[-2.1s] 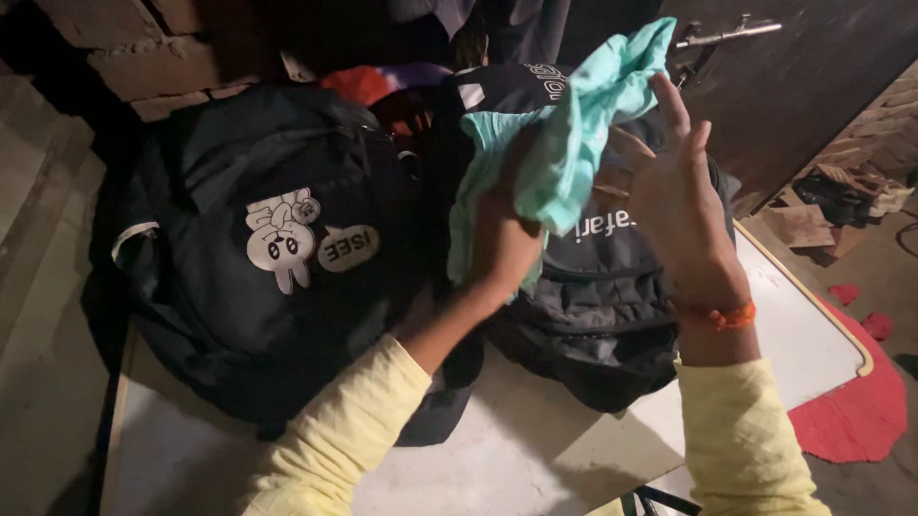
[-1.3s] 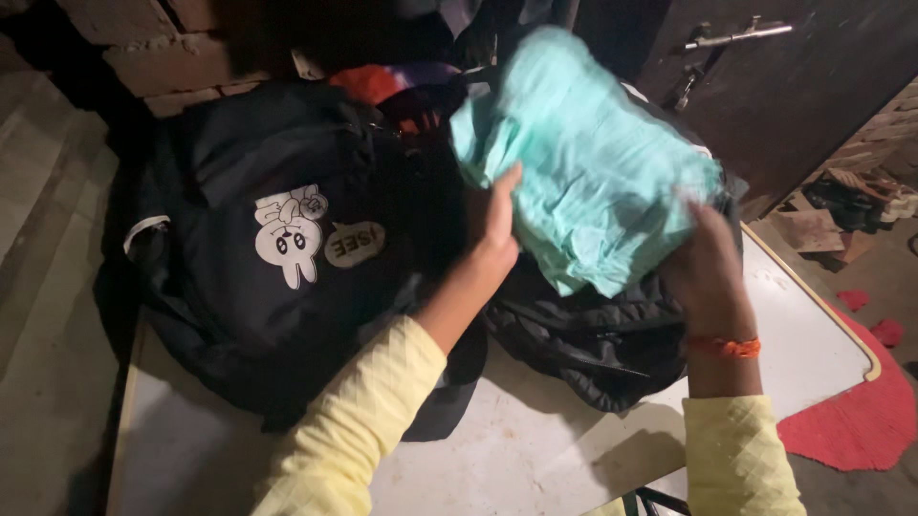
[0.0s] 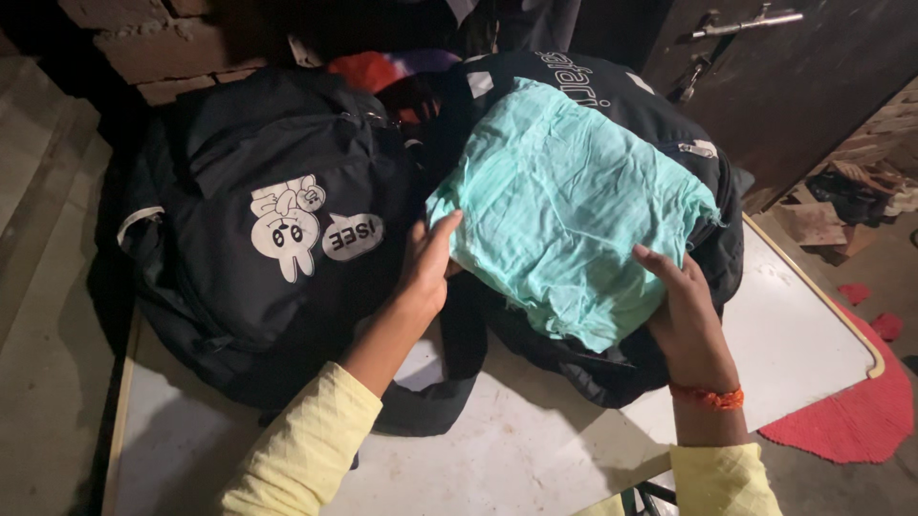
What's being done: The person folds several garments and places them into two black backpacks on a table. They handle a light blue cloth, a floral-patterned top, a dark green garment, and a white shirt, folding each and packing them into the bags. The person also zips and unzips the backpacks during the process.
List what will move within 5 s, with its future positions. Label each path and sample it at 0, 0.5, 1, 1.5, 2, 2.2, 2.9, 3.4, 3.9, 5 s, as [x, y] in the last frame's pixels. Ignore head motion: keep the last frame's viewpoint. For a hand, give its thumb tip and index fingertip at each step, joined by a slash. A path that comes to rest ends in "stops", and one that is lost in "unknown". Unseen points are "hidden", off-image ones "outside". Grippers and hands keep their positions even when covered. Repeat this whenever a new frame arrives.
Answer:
light blue-green cloth: [577, 212] [569, 213] [577, 217] [592, 233] [629, 226] [633, 223] [745, 216] [751, 262] [786, 273] [702, 192]
black Safari backpack: [588, 358] [588, 358] [588, 358] [588, 358] [588, 358] [588, 358] [588, 358] [596, 229] [610, 213] [575, 213]
left hand: [458, 215]/[458, 211] [453, 213]/[451, 202] [459, 206]/[471, 194] [528, 262]/[538, 226] [590, 334]/[613, 284] [616, 360]/[641, 303] [575, 223]/[576, 197] [574, 260]/[597, 228] [595, 107]/[594, 86] [603, 50]/[654, 8]
right hand: [645, 253]/[634, 237] [629, 260]/[621, 253] [629, 263]/[627, 241] [615, 248]/[686, 175] [719, 244]/[652, 213] [647, 256]/[632, 228] [780, 239]/[765, 228] [782, 282]/[757, 260] [804, 312]/[787, 287] [700, 223]/[725, 168]

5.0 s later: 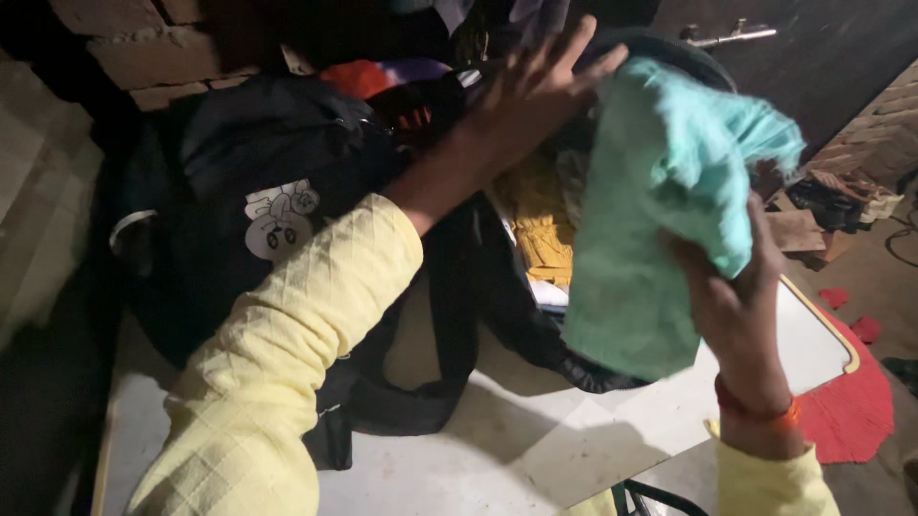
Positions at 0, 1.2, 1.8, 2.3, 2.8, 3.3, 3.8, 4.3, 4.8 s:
light blue-green cloth: [667, 208] [541, 187] [576, 217] [542, 222] [524, 212] [577, 221] hidden hidden hidden
black Safari backpack: [552, 229] [593, 234] [589, 223] [585, 221] [573, 199] [566, 192] [571, 205] [565, 203] [565, 213]
left hand: [577, 80]/[621, 43] [613, 42]/[599, 34] [607, 76]/[597, 54] [596, 75]/[582, 45] [563, 126]/[570, 99] [561, 198]/[568, 161] [547, 241]/[564, 209] [537, 244]/[562, 209] [519, 299]/[548, 278]
right hand: [671, 238]/[691, 186] [547, 180]/[557, 143] [592, 159]/[608, 124] [548, 169]/[556, 131] [521, 163]/[527, 128] [480, 232]/[481, 198] [505, 264]/[506, 229] [597, 312]/[597, 276] [568, 272]/[586, 210]

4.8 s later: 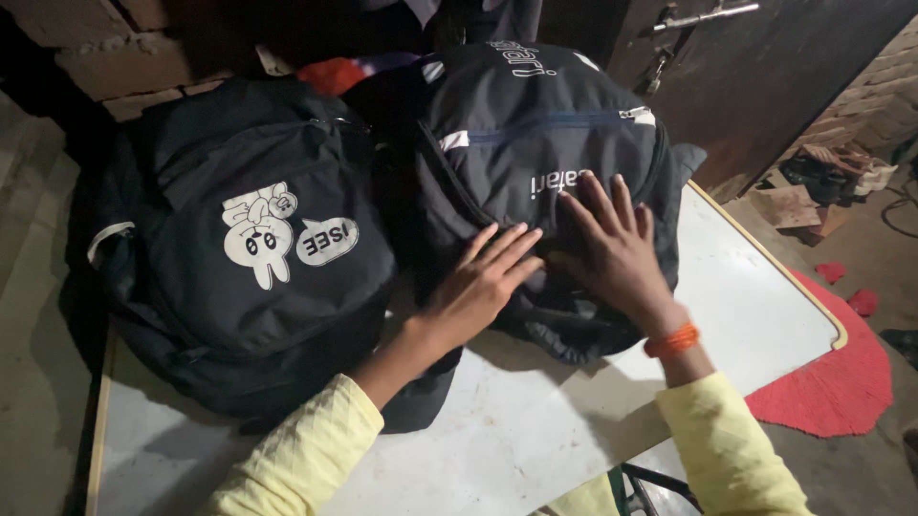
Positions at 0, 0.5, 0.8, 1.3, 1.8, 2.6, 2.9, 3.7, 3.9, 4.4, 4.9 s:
black backpack with bunny print: [258, 247] [258, 247] [258, 247] [258, 247] [258, 247] [243, 264] [244, 262] [247, 264] [250, 265] [256, 269] [262, 268]
floral top and dark green garment: hidden hidden hidden hidden hidden [291, 223] [291, 223] [294, 222] [291, 220] [284, 220] [273, 205]
left hand: [509, 282]/[539, 260] [493, 281]/[490, 201] [470, 272]/[471, 234] [375, 288]/[339, 215] [356, 293]/[350, 247] [294, 111]/[281, 90] [304, 107]/[292, 88] [314, 99]/[305, 77] [312, 101]/[301, 78] [312, 102]/[303, 81] [304, 95]/[298, 77]
right hand: [559, 252]/[575, 187] [560, 279]/[566, 219] [579, 220]/[582, 194] [479, 231]/[473, 213] [468, 252]/[471, 221] [468, 246]/[467, 218] [464, 242]/[464, 214] [319, 264]/[276, 213] [301, 248]/[270, 214] [314, 237]/[277, 201] [314, 181]/[317, 172]

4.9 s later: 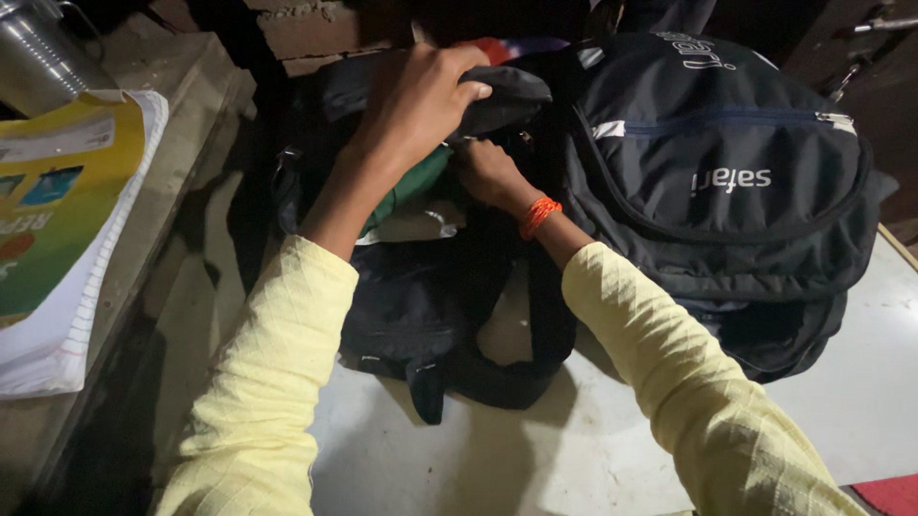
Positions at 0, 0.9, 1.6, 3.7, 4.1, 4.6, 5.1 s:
floral top and dark green garment: [416, 179] [431, 215] [438, 232] [607, 339] [701, 199] [669, 222] [646, 229]
left hand: [487, 82]/[485, 64] [490, 79]/[487, 63] [482, 95]/[479, 76] [450, 196]/[481, 177] [671, 30]/outside [642, 132]/[662, 67] [537, 209]/[486, 168]
right hand: [456, 164]/[459, 155] [438, 259]/[416, 205] [457, 253]/[412, 239] [727, 325]/[731, 276] [661, 356]/[647, 311] [635, 353]/[616, 294] [664, 423]/[685, 302]

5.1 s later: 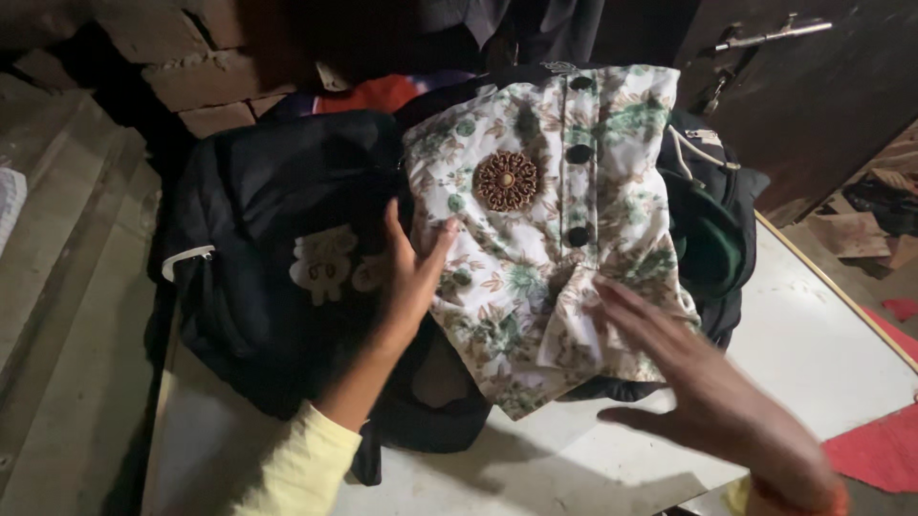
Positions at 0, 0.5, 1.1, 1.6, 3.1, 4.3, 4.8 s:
floral top and dark green garment: [552, 229] [550, 236] [562, 238] [572, 237] [552, 204] [491, 243] [510, 260]
left hand: [453, 226]/[400, 194] [472, 222]/[436, 196] [486, 234]/[425, 195] [582, 280]/[557, 180] [522, 223]/[479, 147] [250, 170]/[262, 135] [236, 191]/[233, 172]
right hand: [597, 405]/[592, 289] [618, 194]/[641, 185] [675, 232]/[669, 227] [719, 280]/[718, 255] [629, 287]/[658, 215] [751, 217]/[748, 188] [796, 252]/[798, 232]

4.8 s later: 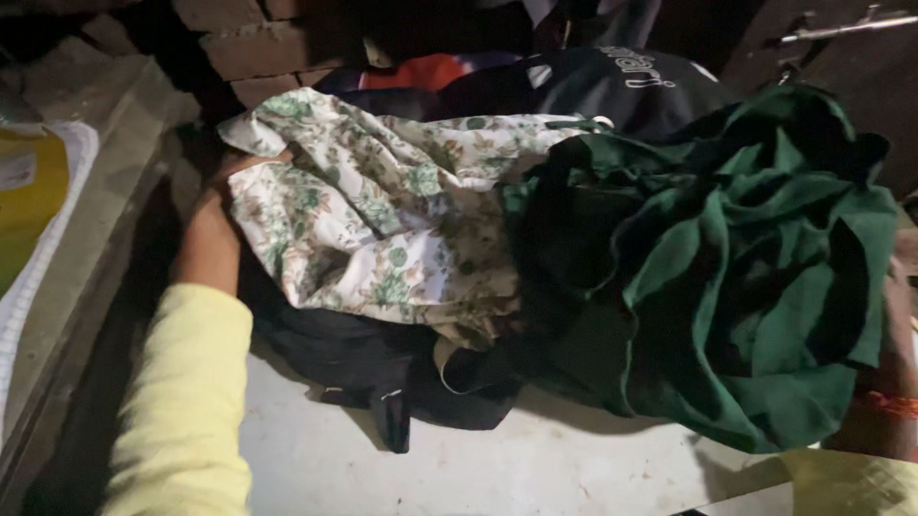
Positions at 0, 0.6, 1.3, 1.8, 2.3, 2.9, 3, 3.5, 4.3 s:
floral top and dark green garment: [545, 251] [553, 259] [564, 247] [548, 246] [546, 255] [533, 245] [531, 245] [548, 251] [557, 254]
left hand: [284, 163]/[281, 145] [339, 135]/[344, 110] [451, 106]/[467, 96] [654, 394]/[734, 299] [583, 256]/[618, 212] [587, 257]/[624, 192] [577, 251]/[603, 185] [579, 263]/[572, 204] [655, 118]/[647, 101]
right hand: [849, 265]/[854, 245] [844, 253]/[849, 238] [857, 258]/[854, 250] [847, 274]/[840, 264] [794, 281]/[862, 209] [596, 240]/[600, 168] [573, 271]/[575, 186] [585, 301]/[667, 204] [624, 324]/[661, 249]

